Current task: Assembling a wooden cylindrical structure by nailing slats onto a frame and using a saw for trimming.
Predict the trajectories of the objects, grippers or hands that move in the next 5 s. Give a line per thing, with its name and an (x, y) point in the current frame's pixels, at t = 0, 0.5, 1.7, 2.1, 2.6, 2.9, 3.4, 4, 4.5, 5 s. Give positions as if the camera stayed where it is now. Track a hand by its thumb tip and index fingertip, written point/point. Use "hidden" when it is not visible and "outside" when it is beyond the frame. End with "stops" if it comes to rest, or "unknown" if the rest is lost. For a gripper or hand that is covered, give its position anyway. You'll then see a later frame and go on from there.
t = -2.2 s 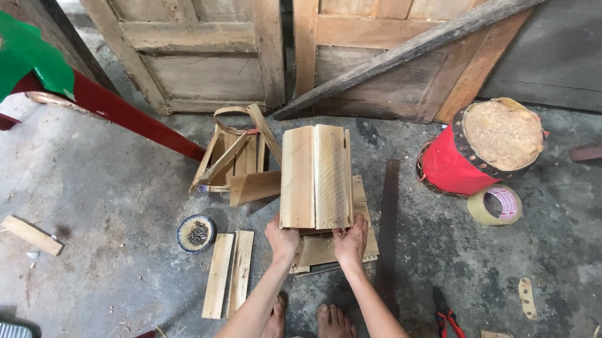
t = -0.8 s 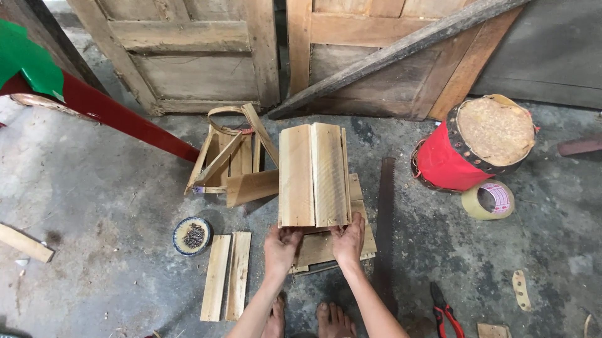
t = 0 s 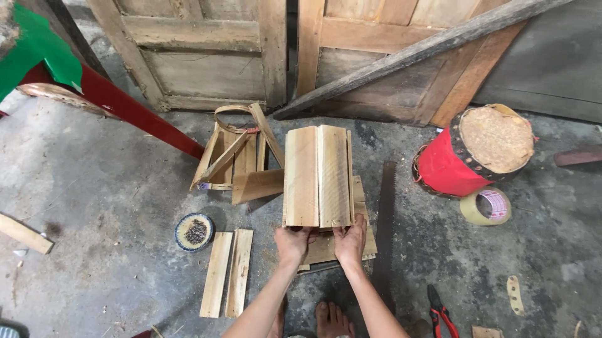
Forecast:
claw hammer with black handle: hidden hidden outside outside outside outside outside (327, 254) (325, 249) (366, 248)
left hand: (309, 228)/(308, 229) (309, 228)/(307, 231) (311, 232)/(290, 228) (311, 231)/(290, 230) (313, 233)/(291, 229) (312, 229)/(291, 225) (310, 231)/(298, 232) stops
right hand: (335, 228)/(350, 218) (336, 228)/(351, 217) (337, 227)/(353, 219) (408, 320)/(412, 306) outside outside (319, 309)/(329, 305) (331, 268)/(337, 259) (337, 260)/(341, 249) (352, 252)/(357, 238)

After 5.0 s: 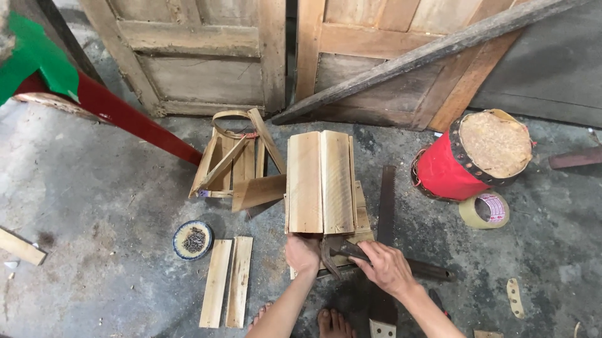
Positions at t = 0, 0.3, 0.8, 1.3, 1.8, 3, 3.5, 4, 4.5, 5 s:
claw hammer with black handle: (376, 258) (378, 252) (382, 252) (424, 315) (491, 311) (478, 299) stops
red-handled pliers: (444, 322) (444, 322) (444, 322) (444, 322) (444, 322) (333, 251) (332, 250) (337, 251) stops
right hand: (356, 259)/(361, 245) (356, 252)/(361, 240) (358, 259)/(363, 248) (397, 308)/(404, 293) (460, 291)/(471, 281) (325, 268)/(339, 237) (331, 265)/(343, 235) (333, 265)/(346, 233) (333, 270)/(346, 239) (336, 269)/(349, 238)

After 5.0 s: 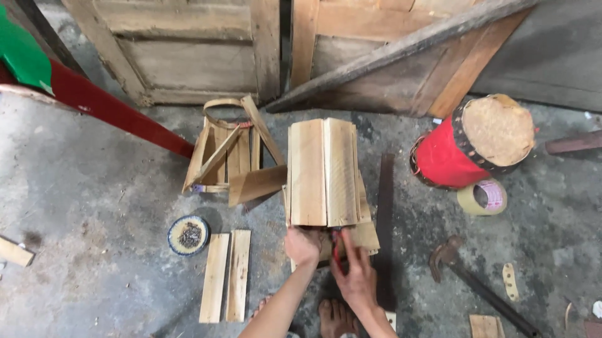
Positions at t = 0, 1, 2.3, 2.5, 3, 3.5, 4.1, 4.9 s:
wooden slat cylinder: (323, 173) (323, 175) (323, 162) (322, 162) (311, 167) (311, 167) (308, 177) (317, 204)
red-handled pliers: (338, 246) (397, 303) hidden hidden hidden hidden hidden hidden
left hand: (314, 230)/(303, 232) (317, 230)/(311, 230) (301, 210)/(293, 202) (299, 210)/(294, 203) (293, 218)/(285, 206) (294, 221)/(291, 210) (278, 184)/(270, 178) (293, 226)/(280, 189)
right hand: (337, 260)/(350, 229) (390, 314)/(407, 289) (345, 209)/(363, 178) (344, 208)/(362, 176) (338, 210)/(348, 168) (343, 217)/(353, 173) (337, 216)/(350, 177) (346, 223)/(357, 177)

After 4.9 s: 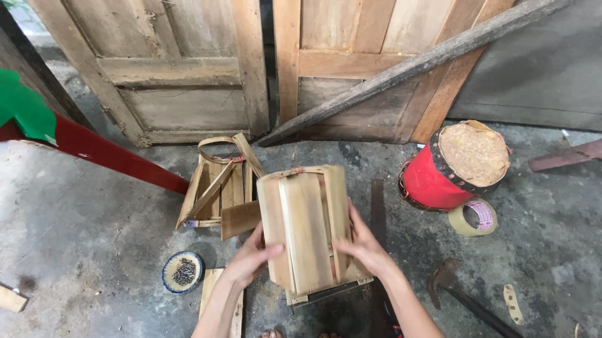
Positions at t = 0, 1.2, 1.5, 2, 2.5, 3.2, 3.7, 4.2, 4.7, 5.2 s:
wooden slat cylinder: (306, 228) (328, 242) (327, 241) (328, 240) (322, 237) (323, 235) (327, 239) stops
left hand: (282, 251)/(271, 216) (270, 231)/(271, 203) (276, 223)/(292, 206) (278, 223)/(286, 203) (354, 294)/(346, 250) (354, 285)/(346, 253) (349, 254)/(351, 257) (350, 254)/(350, 258) (350, 256)/(353, 253) (276, 206)/(295, 198)
right hand: (333, 245)/(343, 200) (380, 224)/(373, 197) (388, 219)/(357, 201) (398, 227)/(366, 202) (365, 280)/(372, 252) (364, 283)/(371, 253) (359, 291)/(374, 257) (355, 285)/(371, 253) (358, 283)/(370, 252) (379, 268)/(379, 248)

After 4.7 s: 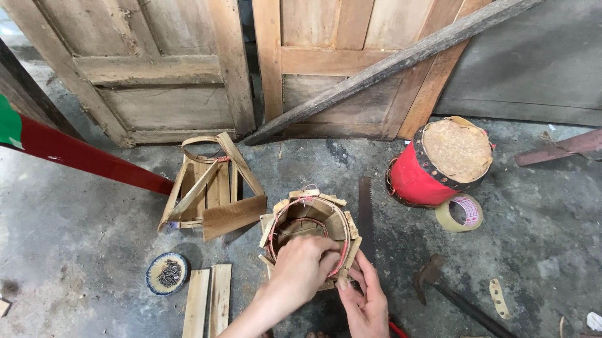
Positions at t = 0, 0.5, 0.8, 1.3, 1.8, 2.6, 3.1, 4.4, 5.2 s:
wooden slat cylinder: (310, 239) (312, 241) (314, 240) (320, 252) (307, 229) (307, 228) (309, 233) (309, 216) (310, 216)
left hand: (331, 258)/(334, 254) (256, 208)/(278, 198) (265, 212)/(285, 202) (277, 220)/(291, 202) (323, 230)/(317, 198) (337, 240)/(334, 212) (333, 257)/(333, 221) (283, 238)/(272, 217) (286, 242)/(270, 221)
right hand: (341, 284)/(354, 252) (363, 268)/(364, 248) (363, 261)/(343, 252) (353, 268)/(337, 243) (328, 235)/(311, 216) (326, 258)/(304, 249) (344, 283)/(347, 271) (321, 288)/(322, 268) (320, 273)/(322, 267)

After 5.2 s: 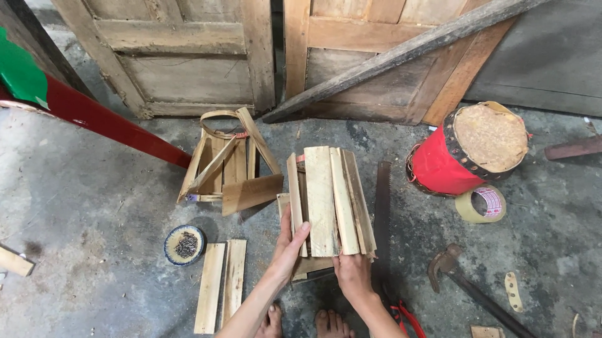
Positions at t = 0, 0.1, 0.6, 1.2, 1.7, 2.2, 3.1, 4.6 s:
red-handled pliers: (402, 315) (402, 315) (402, 315) (402, 315) (402, 315) (402, 315) (336, 269) (340, 277)
left hand: (308, 226)/(291, 205) (309, 227)/(290, 204) (312, 256)/(294, 227) (313, 249)/(303, 230) (314, 253)/(303, 229) (314, 253)/(305, 230) (308, 249)/(300, 228) (307, 253)/(300, 228)
right hand: (337, 259)/(339, 253) (337, 259)/(339, 258) (338, 255)/(338, 239) (339, 256)/(338, 243) (337, 260)/(338, 243) (389, 337)/(421, 317) (335, 284)/(345, 254) (334, 290)/(349, 257)

